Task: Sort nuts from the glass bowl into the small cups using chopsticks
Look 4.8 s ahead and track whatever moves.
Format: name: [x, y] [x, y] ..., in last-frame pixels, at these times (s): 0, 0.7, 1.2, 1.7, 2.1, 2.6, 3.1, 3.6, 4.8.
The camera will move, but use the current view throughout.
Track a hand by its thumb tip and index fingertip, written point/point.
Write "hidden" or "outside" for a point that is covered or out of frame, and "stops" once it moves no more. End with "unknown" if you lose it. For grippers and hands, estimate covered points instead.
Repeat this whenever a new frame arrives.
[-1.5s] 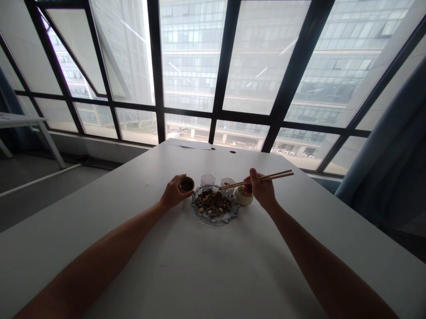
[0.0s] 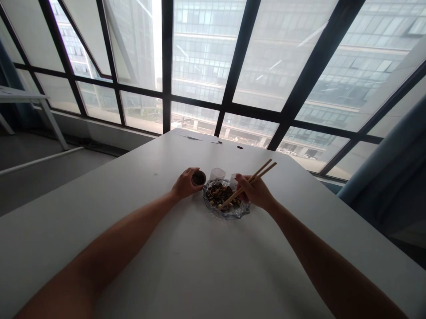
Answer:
wooden chopsticks: [248, 184] [249, 187] [251, 188] [250, 187] [249, 187] [253, 181] [272, 177] [282, 172] [261, 182]
left hand: [203, 184]/[201, 169] [203, 184]/[200, 170] [203, 182]/[197, 168] [203, 180]/[195, 168] [202, 179]/[194, 168] [202, 178]/[193, 168] [216, 177]/[210, 162] [218, 176]/[222, 160] [210, 177]/[208, 168]
right hand: [235, 172]/[237, 189] [238, 180]/[239, 192] [236, 182]/[242, 193] unknown

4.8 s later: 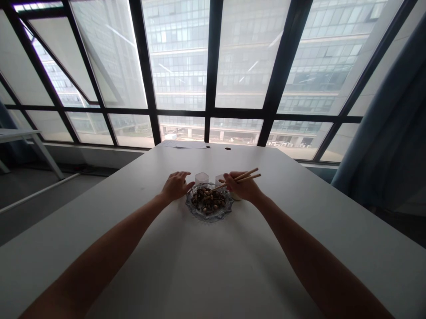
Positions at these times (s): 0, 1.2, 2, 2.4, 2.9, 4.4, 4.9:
wooden chopsticks: [236, 181] [242, 174] [230, 180] [215, 177] [234, 184] [236, 176] [232, 181]
left hand: [194, 183]/[191, 175] [185, 189]/[178, 175] [184, 193]/[179, 178] [185, 193]/[180, 177] [185, 190]/[178, 176] stops
right hand: [222, 175]/[227, 187] [229, 168]/[232, 180] [218, 170]/[217, 180] [203, 169]/[205, 181] [222, 176]/[225, 188] [225, 166]/[226, 180] [218, 176]/[221, 187]

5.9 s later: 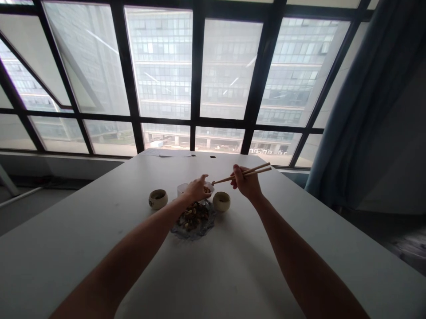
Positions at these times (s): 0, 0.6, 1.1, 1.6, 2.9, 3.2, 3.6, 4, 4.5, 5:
wooden chopsticks: [242, 174] [238, 175] [228, 184] [217, 191] [230, 179] [226, 179] [220, 188] [214, 197] [206, 216] [205, 222]
left hand: [210, 194]/[209, 176] [213, 195]/[212, 173] [200, 193]/[199, 182] [159, 200]/[154, 187] [163, 208]/[157, 192] [163, 209]/[158, 192] [163, 209]/[158, 193] [163, 207]/[158, 191] stops
right hand: [233, 164]/[232, 177] [229, 167]/[228, 178] [216, 175]/[219, 190] [202, 190]/[212, 202] [224, 165]/[223, 179] [219, 167]/[218, 181] unknown

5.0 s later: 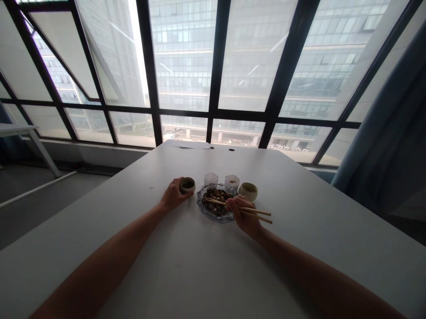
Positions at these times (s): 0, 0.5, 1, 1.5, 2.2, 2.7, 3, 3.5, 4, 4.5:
wooden chopsticks: [238, 208] [256, 193] [242, 205] [240, 207] [240, 207] [256, 189] [265, 185] [258, 188] [261, 189] [253, 191]
clear hexagonal plastic cup: [211, 179] [211, 179] [211, 179] [211, 179] [211, 179] [211, 179] [212, 179] [219, 176] [211, 178] [211, 180]
left hand: [191, 192]/[186, 178] [191, 191]/[183, 178] [191, 191]/[183, 178] [191, 191]/[183, 178] [191, 190]/[182, 178] [210, 180]/[205, 169] [214, 181]/[207, 169] [218, 183]/[218, 166] [213, 182]/[208, 172] [191, 181]/[185, 174]
right hand: [229, 200]/[228, 212] [253, 182]/[244, 190] [233, 196]/[232, 208] [230, 200]/[230, 211] [230, 201]/[232, 213] [258, 177]/[246, 186] [266, 174]/[254, 183] [252, 180]/[245, 186] [256, 175]/[251, 193] [243, 183]/[242, 196]

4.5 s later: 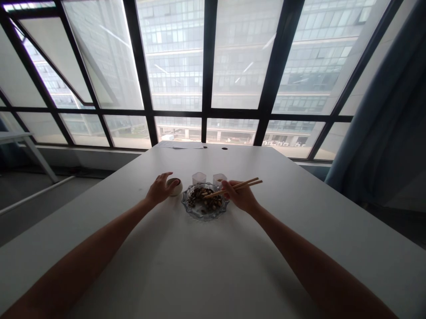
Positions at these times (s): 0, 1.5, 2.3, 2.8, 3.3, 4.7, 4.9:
wooden chopsticks: [233, 189] [197, 174] [223, 186] [225, 185] [229, 183] [267, 173] [256, 173]
left hand: [178, 181]/[173, 174] [180, 194]/[174, 176] [180, 193]/[174, 177] [180, 192]/[174, 177] [179, 192]/[174, 177] [220, 180]/[225, 163] [223, 181]/[224, 162]
right hand: [223, 181]/[224, 194] [184, 168]/[191, 179] [212, 177]/[216, 189] [216, 176]/[217, 188] [222, 171]/[221, 184] [268, 160]/[256, 172] [249, 163]/[244, 172]

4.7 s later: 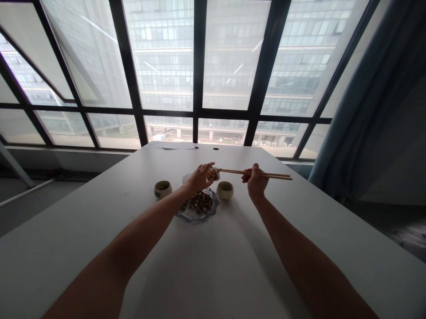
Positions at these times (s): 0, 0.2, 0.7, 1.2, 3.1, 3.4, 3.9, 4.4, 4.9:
wooden chopsticks: [256, 174] [244, 174] [238, 176] [227, 180] hidden [218, 186] [223, 179] [184, 178] [209, 183]
left hand: [211, 181]/[215, 164] [213, 182]/[214, 163] [204, 181]/[204, 171] [168, 189]/[163, 179] [170, 193]/[164, 180] stops
right hand: [256, 161]/[245, 172] [238, 164]/[234, 173] [231, 163]/[227, 179] [217, 172]/[219, 186] unknown

